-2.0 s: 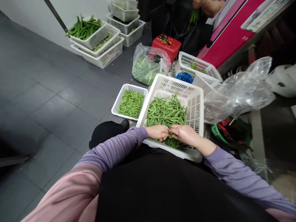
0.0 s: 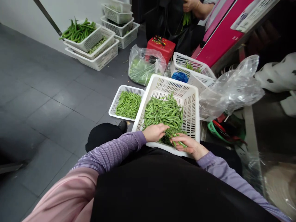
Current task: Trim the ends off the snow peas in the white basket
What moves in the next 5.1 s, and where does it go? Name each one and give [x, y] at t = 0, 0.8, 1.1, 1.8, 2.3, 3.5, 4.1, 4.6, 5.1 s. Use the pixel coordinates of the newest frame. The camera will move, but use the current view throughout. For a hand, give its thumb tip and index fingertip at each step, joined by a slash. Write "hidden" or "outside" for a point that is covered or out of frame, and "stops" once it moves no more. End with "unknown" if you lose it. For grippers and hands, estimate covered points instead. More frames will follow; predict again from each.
handful of green snow peas: [179, 142] [166, 128] [164, 129] [171, 132] [176, 129] [170, 136] [161, 124] [170, 127] [181, 125]
left hand: [164, 132]/[167, 129] [158, 138]/[163, 139] [158, 133]/[157, 135] [163, 128]/[161, 130] [158, 137]/[156, 138] [163, 135]/[160, 136] [156, 136]/[156, 137] [163, 129]/[163, 132] [158, 136]/[159, 129]
right hand: [172, 140]/[172, 142] [163, 122]/[165, 124] [158, 124]/[163, 125] [167, 135]/[167, 132] [170, 129]/[169, 126] [168, 130]/[168, 131] [157, 125]/[159, 123] [165, 128]/[165, 127] [175, 125]/[177, 122]

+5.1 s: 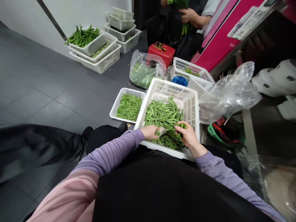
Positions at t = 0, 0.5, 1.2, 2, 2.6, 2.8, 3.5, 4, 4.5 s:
handful of green snow peas: [182, 127] [165, 130] [167, 131] [169, 131] [183, 128] [180, 129] [175, 121] [174, 127] [172, 134]
left hand: [159, 138]/[160, 132] [161, 131]/[157, 133] [150, 138]/[149, 138] [164, 131]/[164, 134] [157, 135]/[159, 133] [164, 134]/[166, 134] [156, 123]/[155, 126] [152, 126]/[150, 128] [165, 131]/[162, 133]
right hand: [175, 127]/[178, 125] [165, 130]/[163, 129] unknown

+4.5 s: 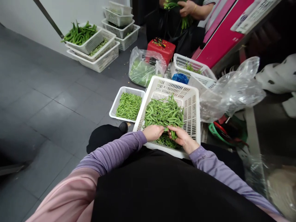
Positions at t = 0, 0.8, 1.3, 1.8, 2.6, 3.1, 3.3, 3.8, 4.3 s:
handful of green snow peas: [172, 134] [175, 141] [169, 136] [160, 128] [169, 130] [175, 129] [173, 133] [166, 139] [181, 129]
left hand: [164, 131]/[162, 132] [162, 132]/[165, 127] [162, 136]/[162, 141] [154, 126]/[155, 131] [162, 130]/[162, 133] [156, 137]/[157, 138] [162, 135]/[164, 135] [161, 137]/[158, 137] [154, 141]/[158, 140]
right hand: [168, 127]/[170, 127] [170, 138]/[166, 137] [165, 139]/[163, 137] [161, 130]/[161, 128] [165, 132]/[165, 130] [172, 125]/[172, 123] [170, 126]/[170, 125] [168, 136]/[162, 134] [178, 123]/[176, 123]

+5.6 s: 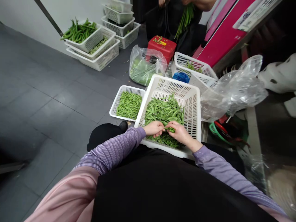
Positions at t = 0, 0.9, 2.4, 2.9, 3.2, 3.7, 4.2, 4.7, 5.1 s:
handful of green snow peas: hidden hidden hidden hidden [169, 122] [170, 124] [171, 133] [165, 138] [167, 126]
left hand: [163, 128]/[164, 131] [163, 135]/[163, 138] [155, 140]/[155, 140] [158, 140]/[154, 140] [161, 132]/[160, 132] [166, 128]/[168, 128] [159, 125]/[159, 122] [163, 139]/[161, 141] [162, 134]/[162, 137]
right hand: [169, 131]/[165, 128] [174, 127]/[172, 123] [141, 79]/[142, 82] [162, 124]/[160, 124] [168, 121]/[169, 123] [171, 123]/[168, 122] [171, 132]/[167, 131] [166, 139]/[166, 141] [173, 121]/[170, 122]

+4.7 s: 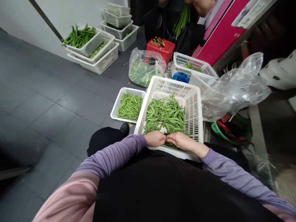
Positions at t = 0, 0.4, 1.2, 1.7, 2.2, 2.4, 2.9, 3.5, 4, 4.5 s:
handful of green snow peas: [167, 140] [169, 127] [170, 127] [173, 131] [171, 130] [167, 138] [179, 121] [170, 126] [172, 130] [172, 130]
left hand: [165, 140]/[163, 143] [163, 135]/[163, 139] [163, 127]/[165, 131] [164, 133]/[164, 137] [164, 137]/[165, 140] [164, 140]/[161, 142] [161, 141]/[164, 142] [164, 134]/[164, 138] [165, 130]/[166, 134] [166, 136]/[167, 138]
right hand: [168, 140]/[168, 143] [174, 122]/[171, 123] [168, 129]/[170, 128] [166, 133]/[169, 131] [169, 131]/[169, 130] [167, 138]/[168, 136] [176, 122]/[175, 122] [170, 128]/[170, 128] [169, 131]/[170, 130] [170, 128]/[171, 127]

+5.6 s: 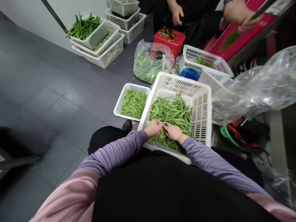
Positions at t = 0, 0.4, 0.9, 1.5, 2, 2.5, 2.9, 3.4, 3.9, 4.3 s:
handful of green snow peas: [164, 126] [172, 129] [171, 136] [182, 134] [185, 131] [182, 124] [169, 126] [163, 127] [177, 138] [174, 140]
left hand: [161, 126]/[164, 126] [165, 130]/[165, 133] [168, 136]/[167, 140] [164, 138]/[162, 141] [162, 137]/[162, 138] [166, 136]/[162, 140] [163, 122]/[162, 128] [158, 123]/[159, 128] [173, 138]/[169, 140] [170, 138]/[169, 140]
right hand: [167, 131]/[164, 128] [172, 131]/[170, 129] [172, 138]/[168, 135] [181, 132]/[178, 129] [182, 131]/[179, 129] [173, 127]/[171, 125] [169, 119]/[167, 121] [162, 130]/[165, 128] [174, 133]/[177, 135] [172, 133]/[174, 136]

